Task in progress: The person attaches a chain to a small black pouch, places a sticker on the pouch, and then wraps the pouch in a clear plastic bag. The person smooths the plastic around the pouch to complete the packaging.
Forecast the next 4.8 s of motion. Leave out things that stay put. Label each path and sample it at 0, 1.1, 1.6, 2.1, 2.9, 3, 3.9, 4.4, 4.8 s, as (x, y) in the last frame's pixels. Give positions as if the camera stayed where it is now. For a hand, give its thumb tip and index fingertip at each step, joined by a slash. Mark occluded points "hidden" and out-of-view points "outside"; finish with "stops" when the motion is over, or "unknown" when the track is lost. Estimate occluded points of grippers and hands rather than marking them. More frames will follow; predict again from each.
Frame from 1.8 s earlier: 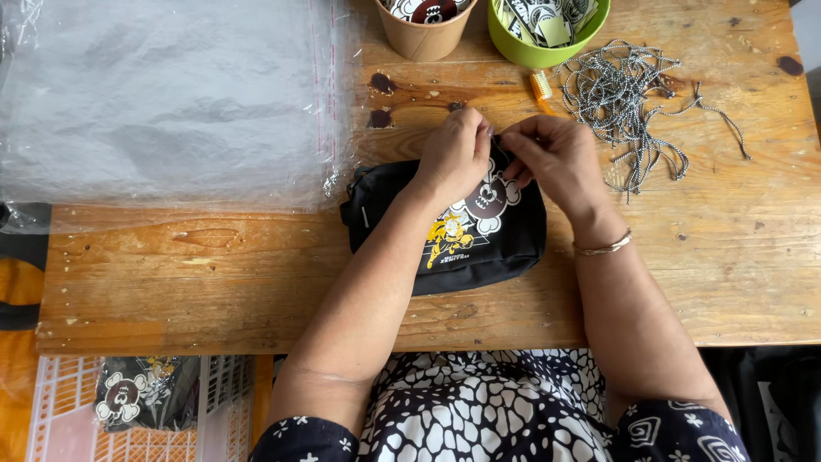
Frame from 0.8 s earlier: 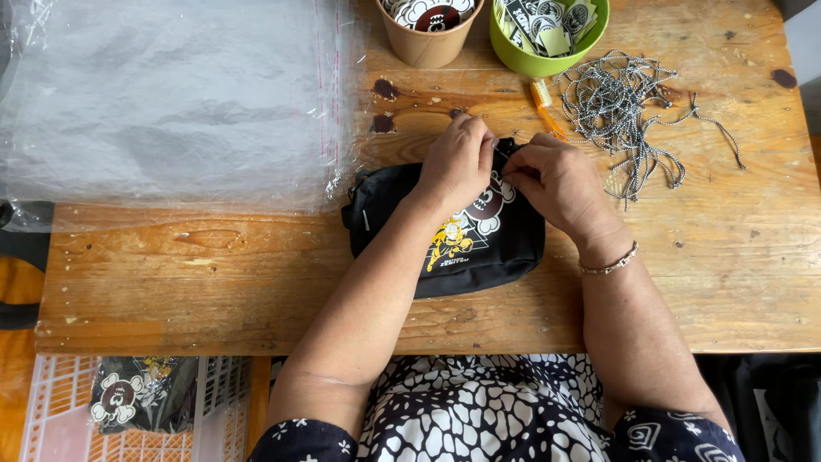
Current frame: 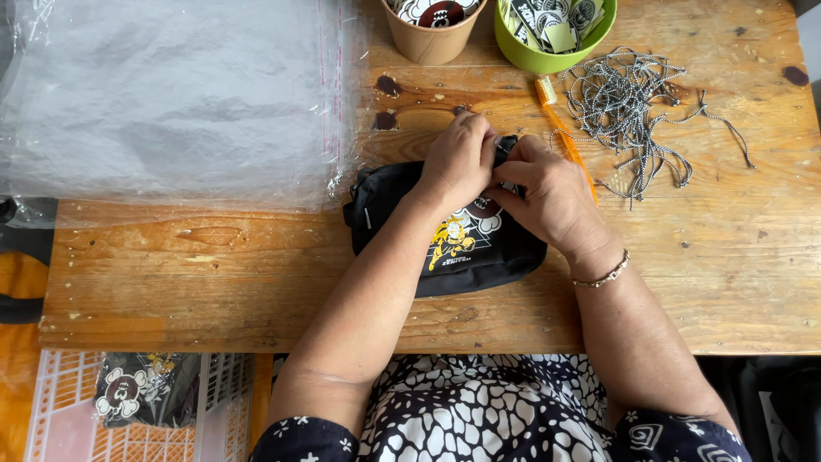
left hand: (499, 139)/(489, 140) (502, 135)/(496, 137) (503, 133)/(498, 136) (506, 131)/(498, 132) (506, 142)/(505, 139) (504, 143)/(502, 141) (507, 166)/(511, 149) (504, 156)/(509, 148) (503, 165)/(509, 152)
right hand: (492, 196)/(488, 183) (521, 154)/(514, 152) (510, 139)/(506, 146) (505, 143)/(499, 144) (516, 135)/(510, 139) (514, 137)/(509, 140) (506, 159)/(507, 151) (511, 150)/(512, 144) (511, 154)/(514, 149)

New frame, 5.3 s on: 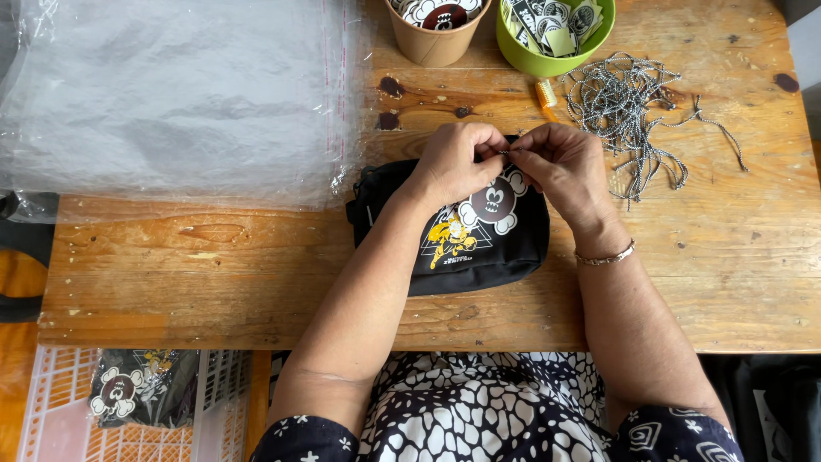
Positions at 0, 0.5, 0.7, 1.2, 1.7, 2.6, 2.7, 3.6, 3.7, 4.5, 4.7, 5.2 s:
left hand: (507, 161)/(508, 152) (508, 157)/(506, 152) (507, 158)/(505, 153) (511, 167)/(505, 162) (507, 158)/(503, 155) (503, 144)/(497, 157) stops
right hand: (515, 158)/(516, 151) (514, 156)/(517, 150) (515, 154)/(517, 149) (516, 160)/(523, 153) (512, 162)/(515, 153) (513, 148)/(512, 150) (514, 149)/(514, 152) (513, 146)/(515, 153) (509, 153)/(511, 156) (511, 147)/(515, 140) (516, 142)/(533, 131) (512, 149)/(517, 145)

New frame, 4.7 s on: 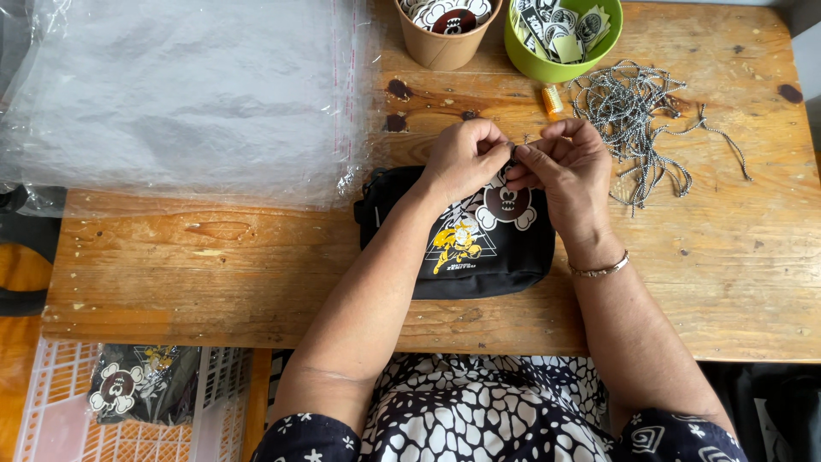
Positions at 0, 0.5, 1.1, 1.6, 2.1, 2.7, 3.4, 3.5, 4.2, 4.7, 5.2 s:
left hand: (509, 148)/(507, 150) (510, 148)/(508, 151) (511, 152)/(507, 155) (516, 153)/(512, 153) (513, 158)/(515, 156) (518, 156)/(511, 162) (514, 171)/(527, 152) (515, 168)/(527, 152) (513, 155)/(522, 156) (511, 149)/(514, 150) (508, 161)/(525, 156)
right hand: (522, 146)/(539, 136) (518, 153)/(523, 149) (513, 156)/(518, 154) (507, 159)/(512, 157) (518, 159)/(518, 157) (521, 158)/(522, 158) (522, 169)/(520, 160) (527, 168)/(522, 163) (524, 155)/(522, 156) (526, 190)/(526, 185) (561, 171)/(550, 162)

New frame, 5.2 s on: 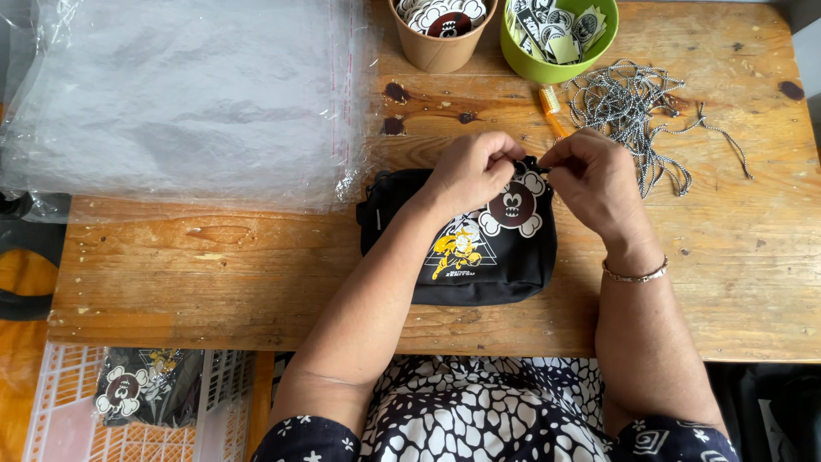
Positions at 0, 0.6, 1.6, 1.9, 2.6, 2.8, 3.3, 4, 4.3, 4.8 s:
small black pouch: (458, 235) (457, 234) (458, 235) (461, 234) (460, 230) (460, 230) (465, 221) (471, 212) stops
skull tag with chain: (512, 205) (511, 211) (512, 210) (511, 209) (511, 207) (512, 203) (503, 189) (525, 181) stops
left hand: (505, 163)/(522, 158) (509, 186)/(519, 175) (510, 184)/(519, 171) (499, 188)/(509, 140) (460, 207)/(467, 186) (456, 193)/(466, 174) (484, 209)/(460, 165) (484, 150)/(490, 126) (521, 61)/(536, 53) (537, 33)/(550, 16)
right hand: (559, 172)/(547, 164) (533, 192)/(536, 173) (547, 178)/(547, 166) (554, 174)/(548, 164) (503, 227)/(498, 199) (513, 192)/(518, 172) (492, 200)/(486, 169) (516, 166)/(511, 148) (569, 80)/(563, 76) (549, 32)/(559, 18)

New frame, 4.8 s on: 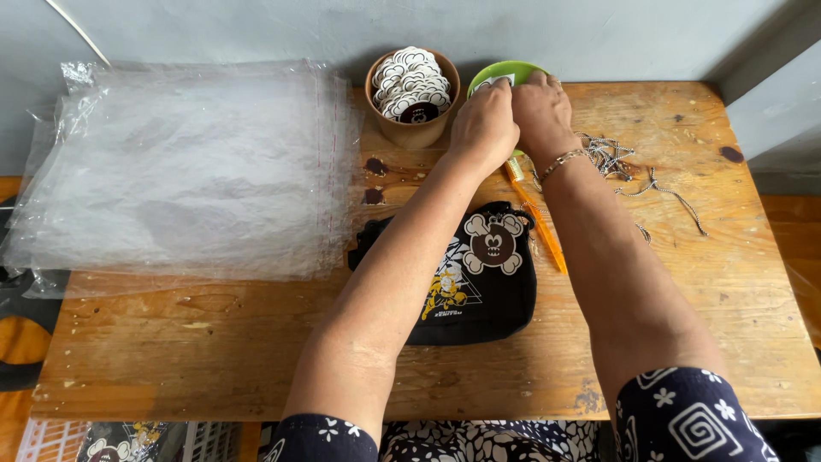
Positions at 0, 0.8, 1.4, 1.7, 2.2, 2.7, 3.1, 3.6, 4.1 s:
black lettered strip sticker: (494, 100) (501, 84) (506, 77) (511, 88) (481, 168) (462, 250) (456, 288) (444, 310) (440, 312)
left hand: (494, 115)/(504, 101) (489, 111)/(497, 99) (492, 87)/(505, 102) (499, 90)/(514, 102) (459, 171)/(455, 159) (423, 259)/(430, 247) (419, 296)/(426, 287) (407, 313)/(414, 311) (407, 322)/(408, 316)
right hand: (508, 110)/(517, 98) (503, 98)/(503, 101) (513, 74)/(518, 77) (530, 80)/(529, 79) (528, 179)/(518, 176) (501, 251)/(500, 246) (494, 289)/(492, 270) (478, 312)/(475, 300) (473, 320)/(471, 303)

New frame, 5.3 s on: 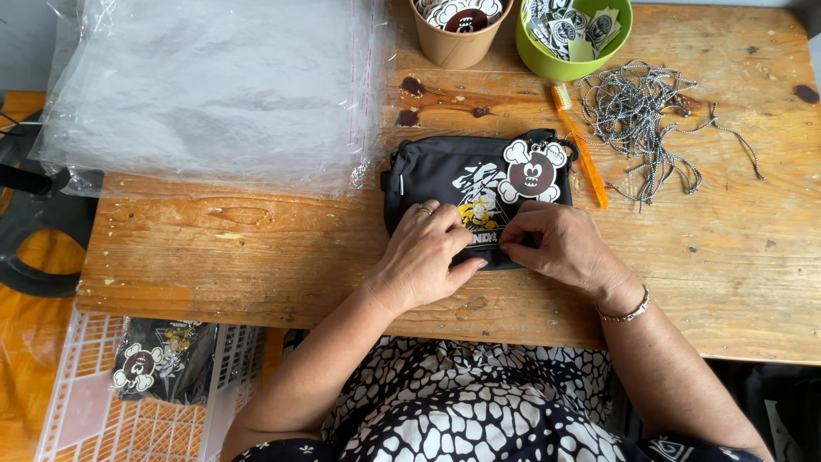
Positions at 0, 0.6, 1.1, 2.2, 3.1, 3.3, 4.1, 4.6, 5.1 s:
small black pouch: (478, 201) (480, 201) (489, 221) (520, 208) stops
skull tag with chain: (531, 172) (531, 172) (550, 221) (560, 253) stops
black lettered strip sticker: (477, 237) (478, 238) (477, 256) (472, 210) stops
left hand: (478, 260)/(467, 246) (470, 227)/(456, 201) (487, 228)/(458, 189) (374, 139)/(336, 118) (365, 137)/(355, 141) (370, 133)/(363, 132) (360, 130)/(359, 137) (379, 141)/(358, 123) (343, 121)/(345, 134)
right hand: (503, 249)/(502, 241) (547, 164)/(538, 137) (578, 201)/(574, 199) (562, 201)/(585, 187) (558, 197)/(580, 179) (560, 191)/(583, 164) (387, 120)/(389, 131) (376, 116)/(378, 129) (385, 102)/(391, 124)

